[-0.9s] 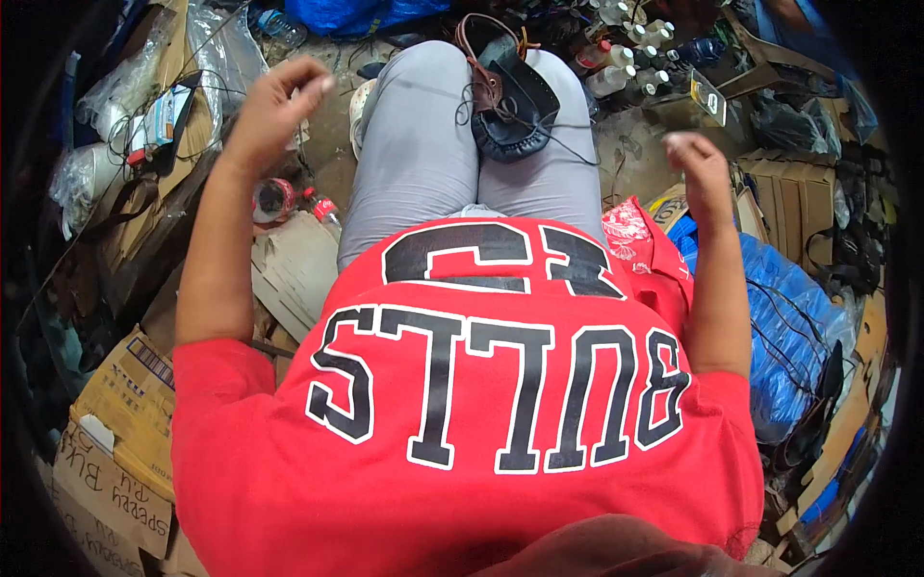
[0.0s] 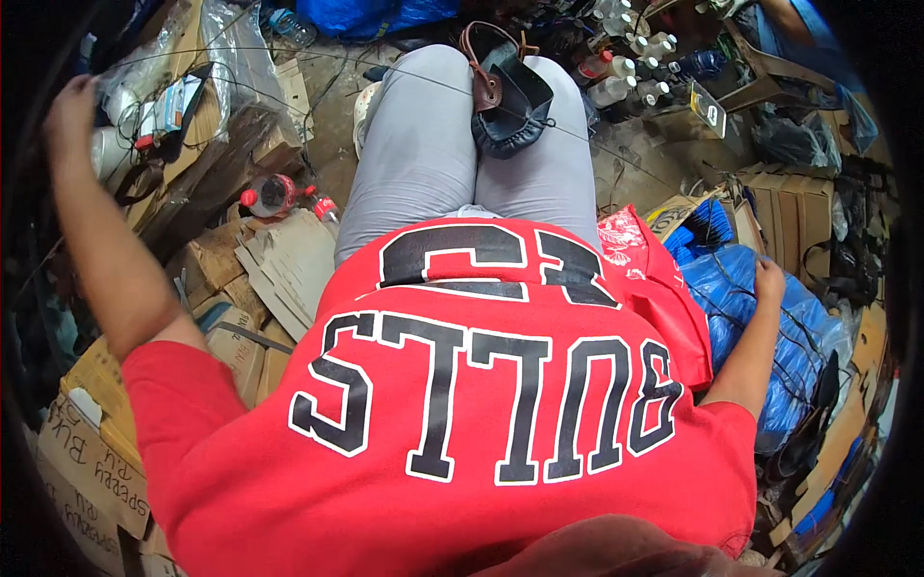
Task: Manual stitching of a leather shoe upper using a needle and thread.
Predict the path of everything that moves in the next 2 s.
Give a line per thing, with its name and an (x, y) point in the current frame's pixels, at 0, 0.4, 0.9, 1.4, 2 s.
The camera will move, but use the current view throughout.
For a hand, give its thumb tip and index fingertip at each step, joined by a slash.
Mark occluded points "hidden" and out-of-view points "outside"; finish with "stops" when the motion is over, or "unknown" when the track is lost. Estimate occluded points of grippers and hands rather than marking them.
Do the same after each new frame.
black stitching thread: (592, 144) (527, 122) (566, 130) (562, 124) (563, 139)
right hand: (751, 249)/(754, 245) (562, 143)/(554, 134) (617, 132)/(603, 116) (569, 126)/(561, 118) (562, 149)/(554, 135)

